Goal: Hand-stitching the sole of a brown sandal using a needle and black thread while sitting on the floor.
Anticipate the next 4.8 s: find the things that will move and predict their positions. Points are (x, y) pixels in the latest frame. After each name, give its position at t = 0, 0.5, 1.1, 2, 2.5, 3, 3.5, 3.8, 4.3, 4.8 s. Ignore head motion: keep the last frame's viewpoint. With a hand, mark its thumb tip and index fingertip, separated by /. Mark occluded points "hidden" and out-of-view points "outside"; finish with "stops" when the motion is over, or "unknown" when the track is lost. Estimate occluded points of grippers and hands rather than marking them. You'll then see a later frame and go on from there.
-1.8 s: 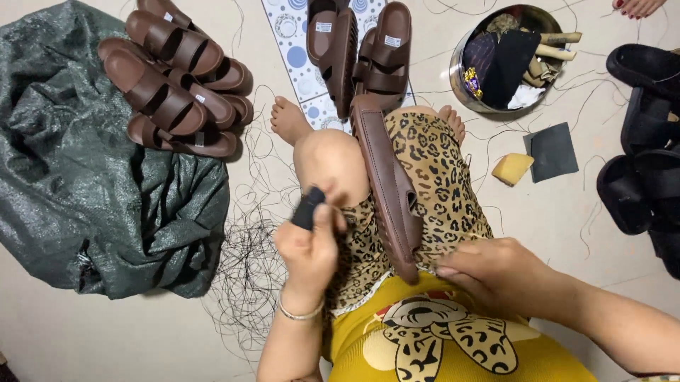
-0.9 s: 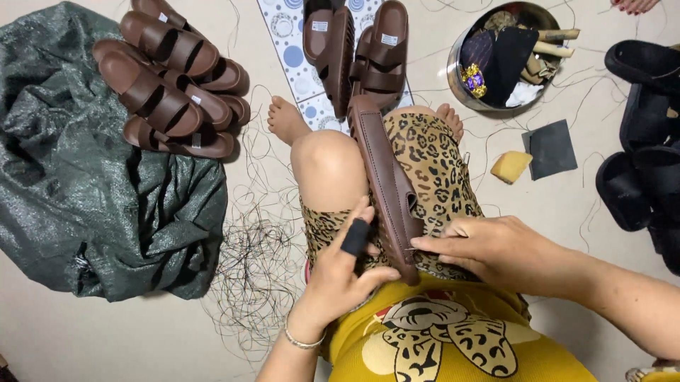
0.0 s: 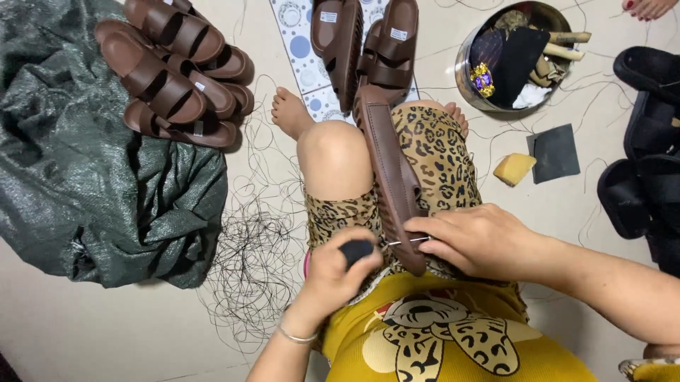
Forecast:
stitching awl needle: (412, 240) (468, 235) (476, 228) hidden hidden (441, 231) (440, 237) (430, 237) (412, 237) (494, 226)
black stitching thread: (382, 246) (415, 246) (424, 238) (417, 225) (345, 199) hidden hidden hidden hidden (425, 235)
left hand: (387, 263)/(383, 243) (377, 245)/(378, 233) (432, 276)/(409, 286) (363, 243)/(389, 241) (255, 170)/(271, 166) (340, 234)/(323, 204) (413, 260)/(387, 206) (409, 252)/(384, 202) (370, 251)/(376, 251) (374, 256)/(360, 244)
right hand: (422, 244)/(408, 227) (494, 242)/(457, 219) (449, 242)/(441, 232) (476, 228)/(482, 218) (439, 221)/(446, 257) (462, 251)/(425, 226) (462, 264)/(421, 235) (431, 240)/(420, 231) (420, 244)/(413, 227) (485, 243)/(457, 220)

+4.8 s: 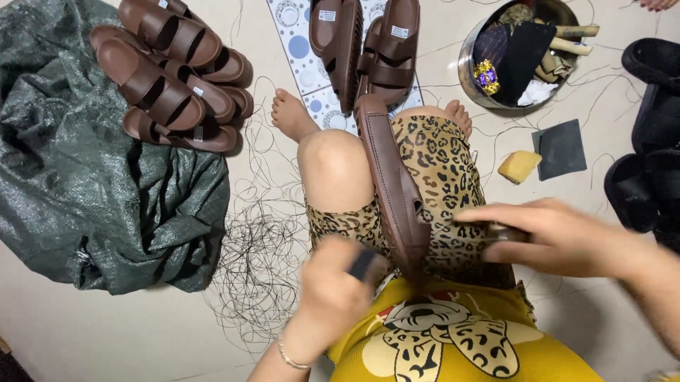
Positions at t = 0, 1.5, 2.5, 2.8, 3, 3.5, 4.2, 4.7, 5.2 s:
stitching awl needle: (497, 233) hidden (443, 233) (444, 237) (437, 237) (416, 237) (505, 216) (447, 231) (439, 234)
black stitching thread: (427, 244) (367, 214) hidden hidden hidden (384, 244) (428, 232) (310, 231) (333, 236)
left hand: (376, 267)/(362, 256) (302, 191)/(306, 171) (403, 270)/(377, 209) (411, 266)/(379, 209) (415, 263)/(378, 209) (371, 258)/(363, 243) (379, 261)/(359, 258) (234, 235)/(225, 229) (409, 267)/(380, 206)
right hand: (489, 251)/(459, 227) (455, 280)/(443, 271) (463, 256)/(422, 235) (470, 258)/(426, 237) (465, 268)/(419, 231) (423, 245)/(412, 225) (489, 238)/(460, 216) (463, 240)/(427, 225) (469, 256)/(422, 234)

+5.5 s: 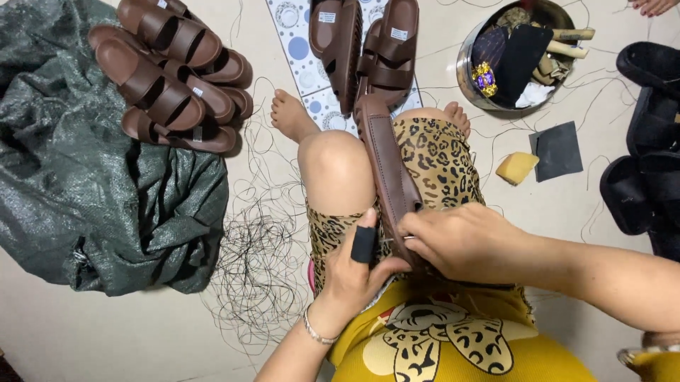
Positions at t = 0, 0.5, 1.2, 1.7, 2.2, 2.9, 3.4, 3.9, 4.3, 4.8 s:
stitching awl needle: (406, 238) (411, 238) (542, 226) (490, 225) hidden hidden hidden (479, 189) (456, 209) (434, 228)
black stitching thread: (349, 243) (382, 251) (421, 231) (366, 237) (414, 249) (324, 244) (363, 249) (411, 256) hidden hidden
left hand: (403, 257)/(373, 215) (373, 282)/(367, 293) (326, 246)/(323, 234) (299, 242)/(288, 226) (378, 256)/(375, 229) (206, 249)/(196, 241) (404, 295)/(398, 235) (376, 337)/(356, 349) (350, 248)/(332, 221) (409, 265)/(375, 199)
right hand: (410, 243)/(403, 234) (420, 247)/(411, 233) (522, 244)/(487, 210) (459, 256)/(452, 229) (499, 263)/(472, 248) outside/(671, 115) (457, 268)/(445, 256) (454, 187)/(475, 224) (476, 234)/(428, 217) (463, 251)/(417, 231)

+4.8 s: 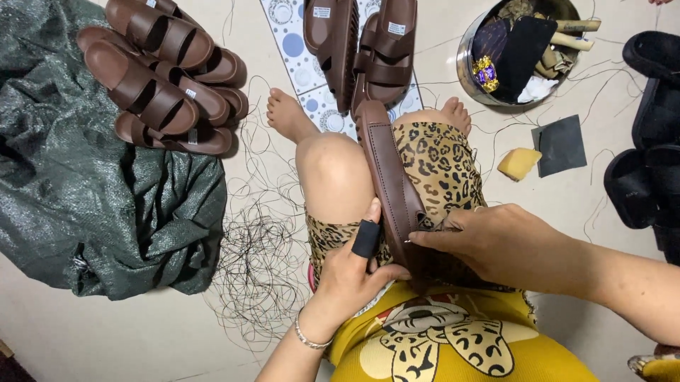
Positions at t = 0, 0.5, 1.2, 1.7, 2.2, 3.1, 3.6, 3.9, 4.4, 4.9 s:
brown sandal: (391, 191) (397, 198) (397, 198) (397, 198) (397, 198) (397, 198) (391, 194) (388, 198) (407, 230) (411, 235)
stitching awl needle: (436, 232) (453, 229) (484, 224) hidden hidden (489, 205) (430, 218) (461, 251) (491, 244) (435, 270)
left hand: (409, 271)/(374, 206) (380, 252)/(363, 234) (380, 253)/(366, 225) (378, 267)/(375, 248) (266, 257)/(262, 245) (405, 285)/(385, 307) (446, 273)/(385, 221) (424, 267)/(392, 263) (417, 305)/(392, 249) (394, 291)/(371, 239)
right hand: (465, 255)/(418, 235) (412, 245)/(410, 237) (476, 243)/(458, 222) (473, 241)/(438, 221) (679, 79)/(673, 72) (463, 198)/(476, 236) (419, 228)/(408, 185) (433, 247)/(426, 213) (458, 249)/(459, 202) (469, 304)/(433, 269)

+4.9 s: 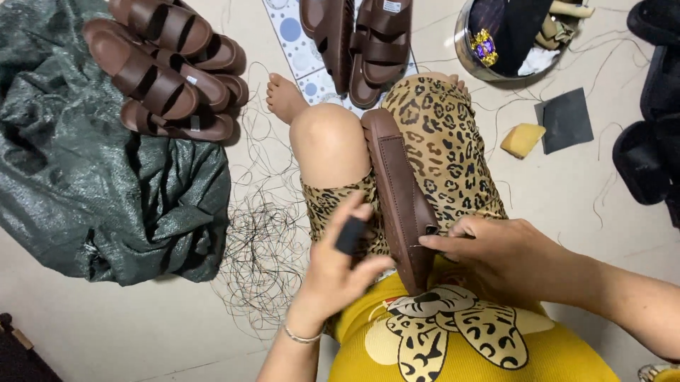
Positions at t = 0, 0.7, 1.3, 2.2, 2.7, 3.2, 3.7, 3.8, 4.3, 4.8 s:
stitching awl needle: (430, 242) (389, 245) (423, 247) (385, 242) (487, 247) (443, 245) (441, 243) (437, 242) hidden hidden
black stitching thread: hidden hidden (393, 245) (383, 243) (424, 247) (417, 245) (409, 242) (405, 242) (415, 240) (425, 239)
left hand: (385, 256)/(362, 206) (411, 262)/(379, 199) (389, 259)/(386, 242) (393, 258)/(373, 223) (361, 251)/(347, 223) (412, 292)/(399, 303) (412, 265)/(407, 276) (414, 275)/(406, 277) (306, 275)/(320, 276) (369, 293)/(385, 291)
right hand: (465, 274)/(427, 240) (421, 247)/(408, 236) (468, 261)/(435, 230) (421, 253)/(416, 250) (505, 253)/(472, 225) (432, 255)/(426, 244) (416, 257)/(420, 264) (410, 259)/(417, 267) (407, 253)/(402, 256) (502, 194)/(494, 164)

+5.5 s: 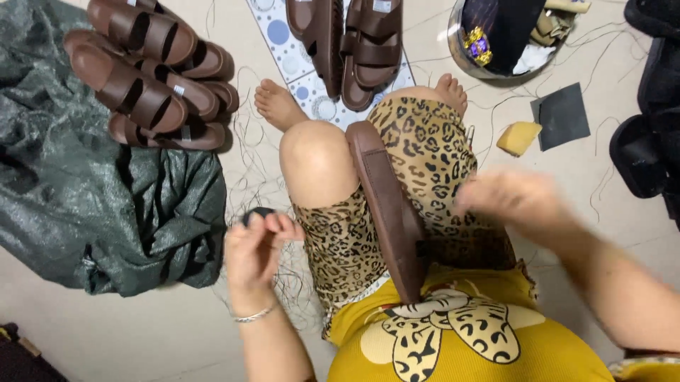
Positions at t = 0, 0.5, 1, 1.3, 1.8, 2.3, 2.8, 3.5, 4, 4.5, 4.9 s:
stitching awl needle: hidden (424, 253) (428, 251) (379, 256) (396, 254) (427, 262) (432, 265) hidden hidden (428, 236) (427, 236)
black stitching thread: (351, 239) hidden hidden hidden (384, 258) (400, 267) (405, 285) (421, 251) (347, 226) hidden hidden
left hand: (256, 219)/(272, 228) (397, 285)/(362, 212) (401, 277)/(366, 214) (400, 275)/(362, 211) (378, 264)/(384, 261) (361, 269)/(336, 271) (400, 323)/(391, 331) (357, 298)/(383, 292) (265, 190)/(293, 193) (369, 271)/(342, 216) (397, 275)/(361, 203)
right hand: (473, 204)/(468, 200) (447, 281)/(412, 251) (458, 273)/(410, 248) (419, 258)/(404, 249) (444, 267)/(406, 241) (423, 269)/(417, 266) (404, 279)/(408, 287) (479, 211)/(469, 183) (433, 227)/(444, 262) (469, 255)/(415, 235) (454, 260)/(412, 235)

